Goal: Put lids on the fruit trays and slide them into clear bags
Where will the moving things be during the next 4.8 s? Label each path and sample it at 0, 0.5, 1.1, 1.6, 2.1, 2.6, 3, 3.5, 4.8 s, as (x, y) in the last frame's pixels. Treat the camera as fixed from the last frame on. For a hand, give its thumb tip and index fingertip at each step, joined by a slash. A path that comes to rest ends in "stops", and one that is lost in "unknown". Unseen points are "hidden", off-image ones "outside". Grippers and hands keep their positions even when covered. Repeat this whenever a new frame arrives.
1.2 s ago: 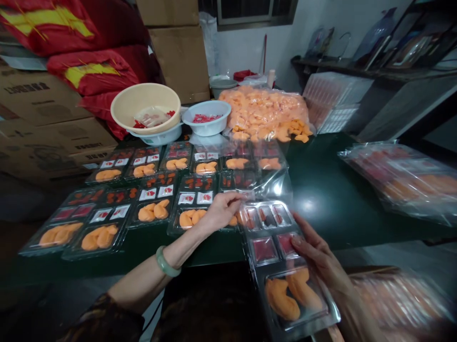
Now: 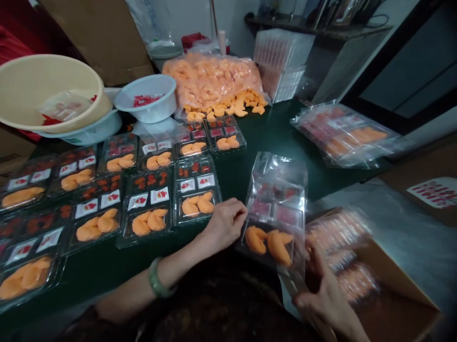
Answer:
clear fruit tray with red packets: (274, 223) (273, 187) (273, 165) (282, 153) (286, 148) stops
clear plastic bag: (277, 204) (273, 184) (273, 163) (283, 153) (288, 150) stops
clear fruit tray with red packets: (225, 136) (225, 136) (225, 136) (223, 134) (226, 137) (234, 139) (216, 159) (196, 185) (241, 242)
clear plastic bag: hidden hidden hidden hidden hidden hidden (181, 134) (166, 142) (230, 171)
left hand: (243, 214)/(245, 224) (251, 212)/(251, 218) (251, 219)/(252, 222) (221, 156)/(226, 146) (211, 145)/(217, 143) unknown
right hand: (296, 299)/(297, 238) (285, 218)/(296, 227) (276, 181)/(273, 177) (248, 141)/(246, 135) (231, 126)/(235, 126) (239, 125)/(244, 122) (212, 135)/(216, 135) (198, 160)/(202, 160) (261, 222)/(265, 201)

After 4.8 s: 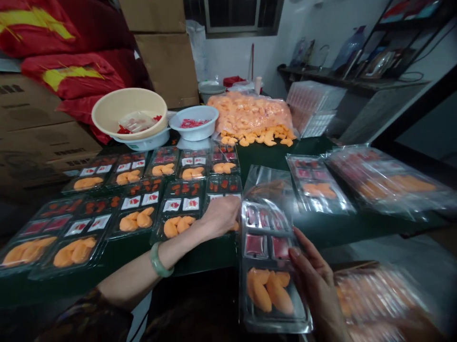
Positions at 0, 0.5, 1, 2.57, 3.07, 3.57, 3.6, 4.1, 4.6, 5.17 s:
clear fruit tray with red packets: (270, 266) (273, 269) (285, 258) (315, 174) (320, 178) stops
clear plastic bag: (268, 193) (272, 210) (283, 239) (314, 175) (319, 179) stops
clear fruit tray with white packets: (223, 201) (223, 201) (223, 201) (223, 201) (223, 201) (222, 207) (222, 207) (221, 206) (251, 209) (246, 207)
left hand: (237, 206)/(236, 213) (248, 231)/(245, 242) (250, 251)/(247, 262) (313, 202)/(310, 203) (324, 196)/(326, 196) (227, 188)/(229, 187) (224, 189)/(225, 187) (219, 193)/(221, 191) (205, 173)/(208, 172) (207, 167)/(208, 169)
right hand: (292, 250)/(293, 229) (302, 264)/(302, 253) (302, 305)/(299, 283) (332, 189)/(333, 189) (353, 201)/(350, 200) (274, 202)/(276, 197) (263, 202)/(266, 197) (225, 195)/(232, 195) (257, 198)/(265, 195) (253, 196)/(257, 193)

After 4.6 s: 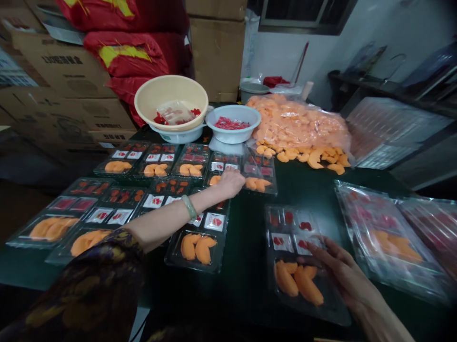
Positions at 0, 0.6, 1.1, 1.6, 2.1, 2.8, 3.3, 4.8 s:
clear fruit tray with white packets: (298, 261) (292, 258) (300, 300) outside outside (310, 340) outside (310, 255)
clear plastic bag: (232, 161) (230, 156) (257, 189) (268, 224) (260, 229) (276, 225) (287, 271) (306, 244)
left hand: (236, 186)/(239, 184) (238, 178)/(239, 181) (269, 222)/(262, 227) (305, 265)/(312, 271) (300, 271)/(303, 276) (282, 263)/(281, 274) (286, 330)/outside (289, 309)/(288, 314)
right hand: (307, 247)/(312, 240) (302, 241)/(302, 234) (309, 275)/(297, 256) outside/(339, 282) outside/(335, 290) outside/(351, 304) outside (315, 330)/(310, 312)

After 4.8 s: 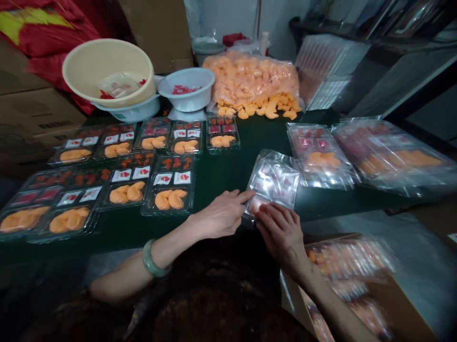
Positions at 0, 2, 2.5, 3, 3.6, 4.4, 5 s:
clear fruit tray with white packets: (273, 190) (317, 149) (315, 152) stops
clear plastic bag: (273, 186) (316, 149) (316, 154) stops
clear fruit tray with red packets: (223, 134) (223, 134) (222, 135) (232, 136) (236, 141) (237, 140) (242, 186)
clear plastic bag: hidden hidden hidden hidden (188, 116) (190, 115) (220, 132)
left hand: (240, 215)/(243, 220) (320, 152)/(308, 155) (225, 139)/(221, 132) (210, 132)/(213, 129) (175, 126)/(179, 126) (185, 109)/(181, 113) (223, 146)/(221, 150)
right hand: (260, 223)/(257, 213) (372, 162)/(368, 164) (242, 131)/(242, 130) (238, 130)/(236, 129) (239, 132)/(242, 131) (239, 129)/(242, 130) (243, 165)/(241, 165)

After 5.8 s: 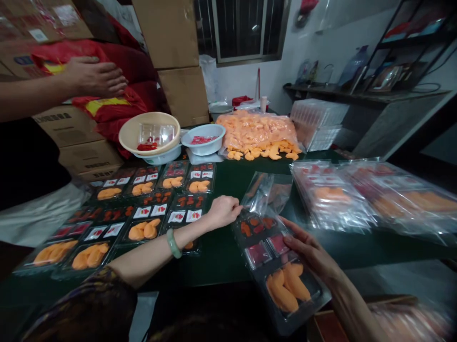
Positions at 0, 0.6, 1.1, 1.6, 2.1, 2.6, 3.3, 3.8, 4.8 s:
clear fruit tray with red packets: (277, 266) (281, 272) (256, 279) (254, 231) (252, 198) (245, 195) (321, 172) (325, 185) (325, 185)
clear plastic bag: (266, 197) (265, 204) (255, 220) (255, 239) (253, 197) (245, 195) (321, 173) (327, 187) (327, 187)
clear fruit tray with white packets: (200, 179) (200, 179) (200, 179) (200, 179) (200, 179) (200, 179) (200, 179) (201, 182) (241, 179)
left hand: (241, 207)/(236, 213) (240, 214)/(240, 221) (230, 246)/(228, 258) (221, 253)/(217, 265) (237, 229)/(237, 233) (230, 198)/(224, 201) (331, 184)/(324, 191) (208, 184)/(208, 180) (207, 167)/(208, 165)
right hand: (286, 238)/(278, 217) (296, 247)/(293, 227) (279, 258)/(280, 255) unknown

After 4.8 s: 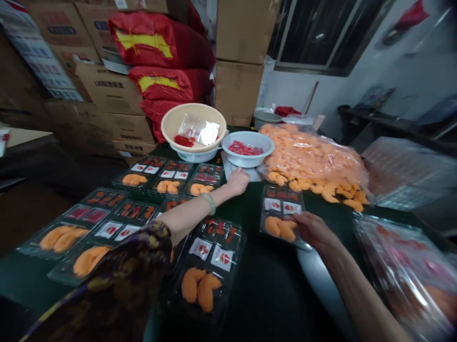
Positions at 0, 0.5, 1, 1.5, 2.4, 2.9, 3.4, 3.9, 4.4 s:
clear fruit tray with white packets: (282, 215) (302, 233) (316, 247) outside outside outside outside outside (309, 321)
clear plastic bag: (243, 174) (246, 178) (256, 189) (285, 222) (330, 251) (344, 276) (345, 277) (319, 267) (313, 263)
left hand: (244, 184)/(245, 182) (250, 177)/(247, 175) (265, 197)/(261, 196) (293, 244)/(289, 247) (297, 258)/(295, 259) (308, 281)/(294, 281) (303, 284)/(297, 289) (273, 295)/(271, 308) (274, 282)/(270, 293)
right hand: (289, 214)/(294, 215) (312, 233)/(312, 232) (325, 244)/(323, 242) (339, 320)/(324, 304) outside/(347, 306) outside outside outside outside

